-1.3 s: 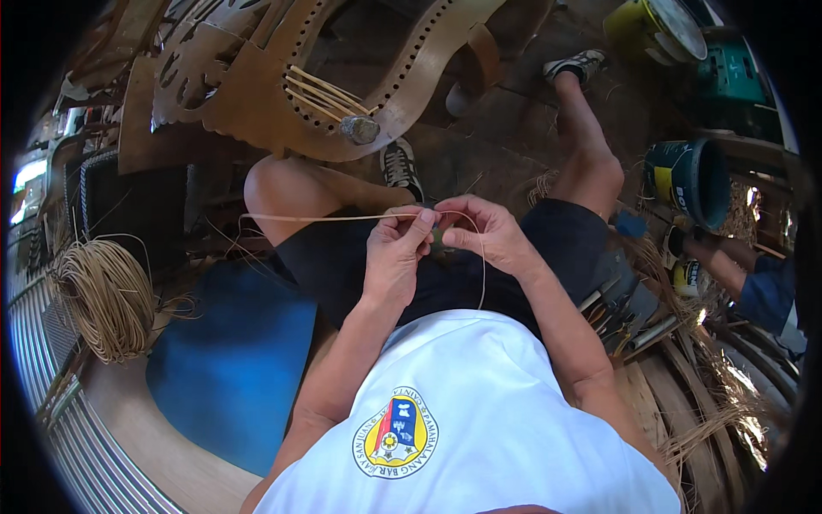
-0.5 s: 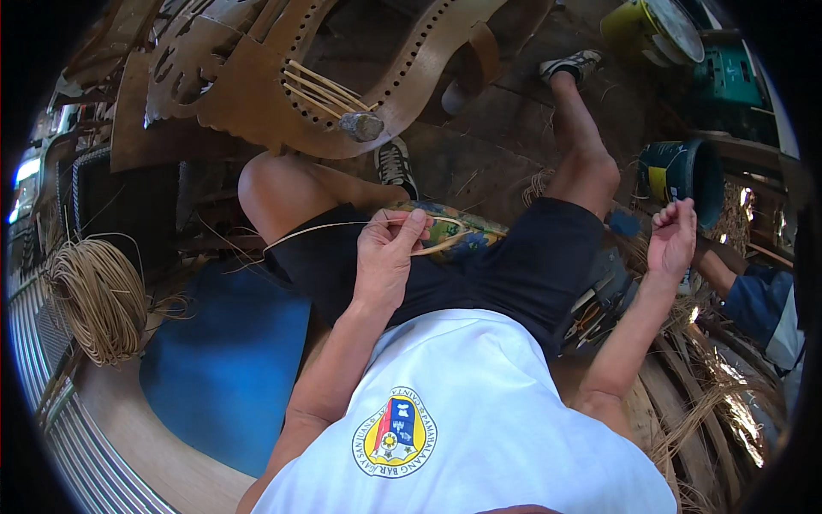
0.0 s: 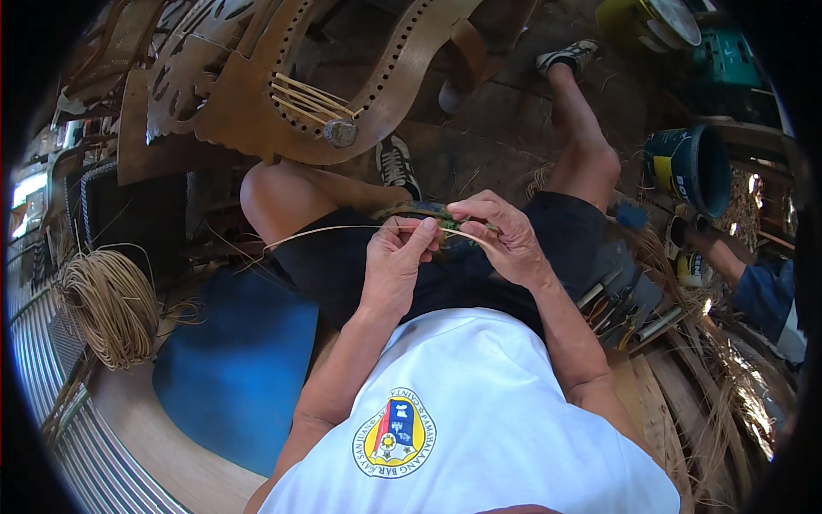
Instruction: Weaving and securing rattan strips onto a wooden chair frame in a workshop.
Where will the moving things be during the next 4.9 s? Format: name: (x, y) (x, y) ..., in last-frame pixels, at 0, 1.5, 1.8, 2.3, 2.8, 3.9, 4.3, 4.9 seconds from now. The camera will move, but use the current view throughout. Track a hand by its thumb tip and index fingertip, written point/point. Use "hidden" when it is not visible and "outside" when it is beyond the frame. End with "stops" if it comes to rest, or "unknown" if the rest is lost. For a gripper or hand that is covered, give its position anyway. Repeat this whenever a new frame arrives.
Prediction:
thin rattan strip: (379, 227) (384, 233) (395, 247) (359, 237) (374, 247) (534, 214) (508, 197) (493, 194)
flat metal knife with pale handle: hidden hidden hidden hidden hidden (607, 297) (597, 285) (588, 263)
left hand: (430, 220)/(427, 224) (417, 217)/(408, 223) (414, 216)/(405, 219) (395, 213)/(391, 212) (419, 248)/(413, 241) (517, 212)/(517, 209) (499, 206)/(495, 215) (485, 202)/(483, 212)
right hand: (465, 228)/(456, 202) (709, 210)/(684, 197) (501, 210)/(480, 223) (643, 181)/(640, 170) (500, 241)/(483, 251) (639, 262)/(638, 258) (582, 288)/(594, 291) (592, 265)/(586, 256)

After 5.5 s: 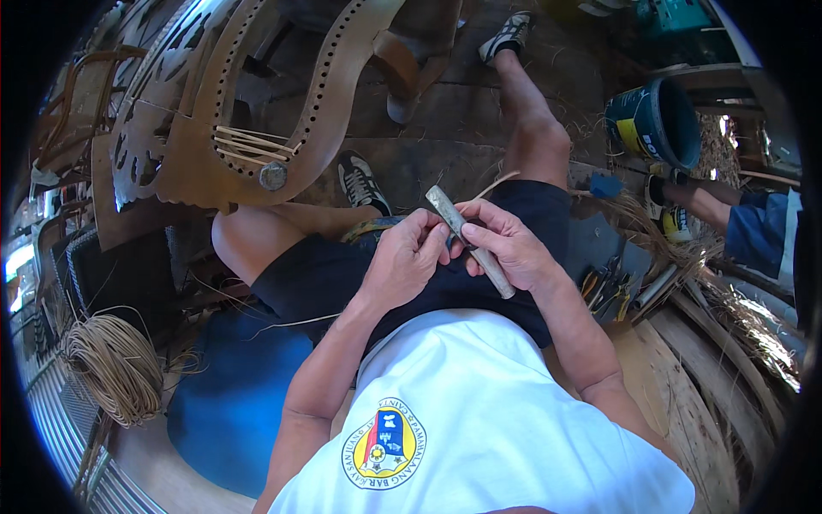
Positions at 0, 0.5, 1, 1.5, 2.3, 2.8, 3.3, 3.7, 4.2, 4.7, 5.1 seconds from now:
thin rattan strip: (452, 236) (477, 207) (446, 232) (451, 240) (405, 219) (414, 215) (434, 196) (406, 189) (410, 184) (413, 199) (339, 308)
flat metal knife with pale handle: (469, 242) (462, 251) (481, 237) (513, 227) (500, 213) (484, 190) (497, 188) (478, 201) (440, 210) (483, 279) (589, 286)
left hand: (445, 229)/(446, 237) (441, 234)/(443, 236) (436, 241)/(433, 244) (426, 261)/(425, 263) (394, 233)/(397, 243) (418, 233)/(395, 210) (422, 214)/(422, 215) (394, 193)/(395, 190) (406, 199)/(405, 196) (398, 193)/(405, 185) (368, 193)/(370, 190)
right hand: (469, 222)/(452, 215) (458, 236)/(441, 228) (479, 222)/(464, 210) (512, 213)/(499, 198) (467, 203)/(467, 181) (458, 171)/(456, 175) (479, 158)/(465, 165) (474, 163)/(468, 178) (420, 178)/(421, 191) (432, 200)/(438, 240) (581, 262)/(590, 264)

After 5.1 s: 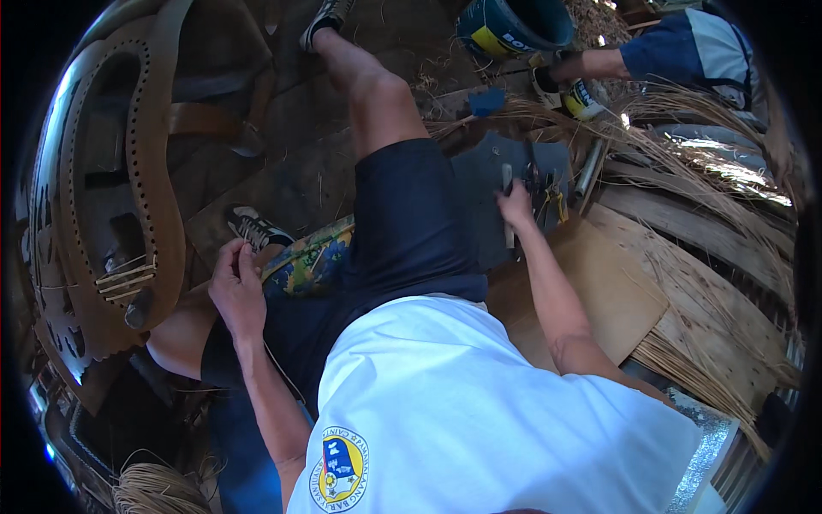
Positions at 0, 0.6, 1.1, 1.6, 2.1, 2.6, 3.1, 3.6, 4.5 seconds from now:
thin rattan strip: (276, 364) (270, 255) (297, 270) (338, 234) (324, 205) (270, 149) (418, 171) (416, 174) (477, 103)
flat metal knife with pale handle: (507, 203) (496, 210) (487, 217) stops
small blue cloth: (487, 102) (487, 102) (487, 102) (487, 102) (487, 102) (480, 98) (541, 121) (533, 125) (519, 138)
left hand: (240, 252)/(242, 247) (260, 264)/(256, 252) (297, 284)/(273, 269) (320, 242)/(321, 223) (309, 255)/(309, 257) (291, 187)/(295, 192) (484, 76)/(476, 75) (481, 124)/(474, 128) (453, 121)/(454, 119)
right hand: (488, 185)/(498, 182) (483, 206)/(498, 190) (313, 277)/(300, 258) (346, 253)/(347, 262) (477, 71)/(474, 58) (473, 107)/(488, 96) (570, 156)/(531, 105) (538, 149)/(513, 119) (557, 159)/(517, 125)

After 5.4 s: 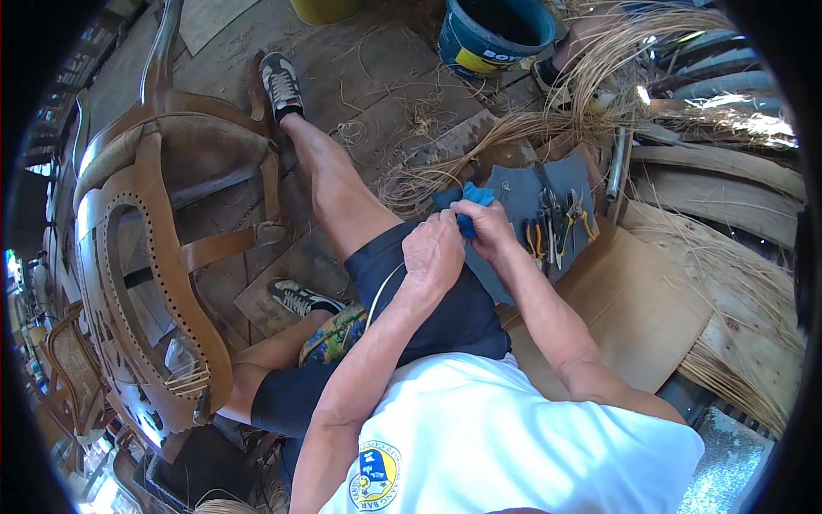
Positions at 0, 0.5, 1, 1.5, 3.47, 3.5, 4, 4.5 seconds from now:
thin rattan strip: (383, 285) (334, 346) (328, 376) (291, 308) (297, 413) (291, 406) (295, 450) (309, 372)
small blue cloth: (473, 206) (476, 138) (443, 182) (430, 184) stops
left hand: (455, 228)/(449, 229) (314, 400)/(315, 404) (327, 395)/(328, 396) (307, 339)/(309, 338) (292, 483)/(296, 481) (291, 483)/(295, 481) (324, 401)/(321, 394) (284, 440)/(287, 440)
right hand: (455, 198)/(461, 197) (467, 147)/(481, 132) (443, 199)/(444, 161) (408, 141)/(410, 118) (329, 215)/(329, 213) (331, 150)/(331, 145) (330, 391)/(303, 378) (359, 272)/(365, 267)

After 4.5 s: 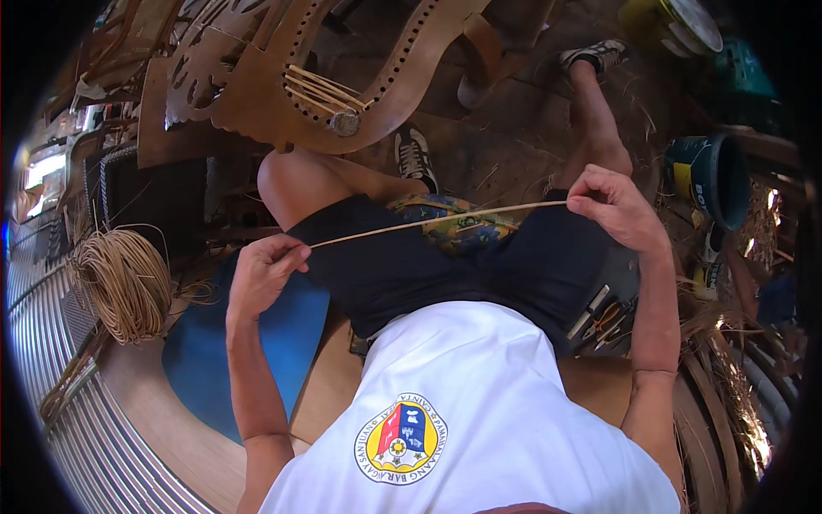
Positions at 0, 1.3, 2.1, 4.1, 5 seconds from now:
thin rattan strip: (437, 220) (456, 238) (471, 201) (644, 151) (564, 199)
left hand: (309, 250)/(306, 252) (399, 217)/(387, 217) (452, 203)/(464, 194) unknown
right hand: (570, 205)/(575, 206) (483, 225)/(477, 182) (496, 230)/(489, 221) unknown

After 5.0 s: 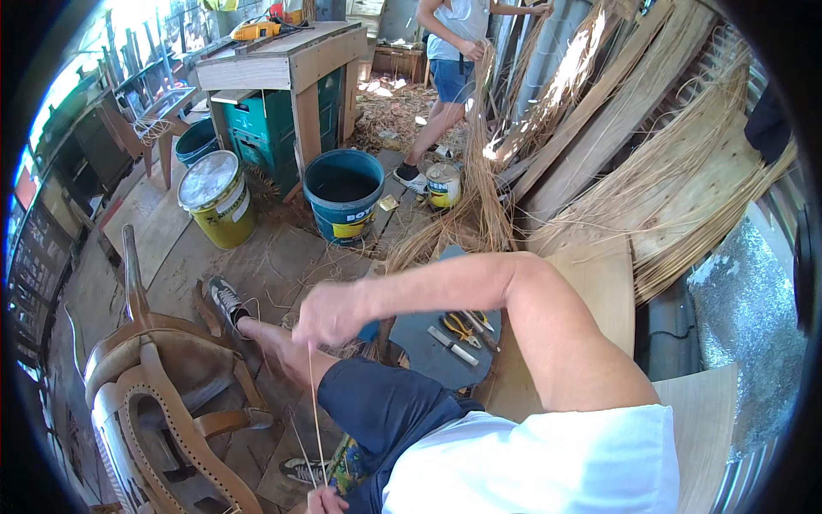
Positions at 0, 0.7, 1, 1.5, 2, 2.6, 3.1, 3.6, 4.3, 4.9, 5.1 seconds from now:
thin rattan strip: (316, 411) (349, 380) (322, 405) (342, 381) (320, 383) (321, 428) (349, 352) (354, 404) (350, 410) (331, 419) (333, 411)
flat metal knife with pale handle: (452, 346) (452, 346) (452, 346) (452, 346) (452, 346) (452, 346) (452, 346) (452, 346) (458, 333) (374, 391) (377, 391)
left hand: (329, 492)/(332, 488) outside outside (372, 397)/(323, 368) (201, 402)/(211, 409) outside/(324, 504) (345, 413)/(350, 410) (354, 426)/(359, 427) (354, 425)/(360, 427) (329, 428)/(341, 427) (332, 422)/(340, 423)
right hand: (321, 343)/(321, 339) (387, 186)/(391, 183) (337, 281)/(337, 275) (359, 356)/(361, 348) (343, 274)/(343, 270) (337, 333)/(338, 333) (367, 271)/(367, 268) (459, 334)/(461, 324) (454, 340)/(456, 332) (371, 361)/(360, 386) (371, 365)/(362, 382)

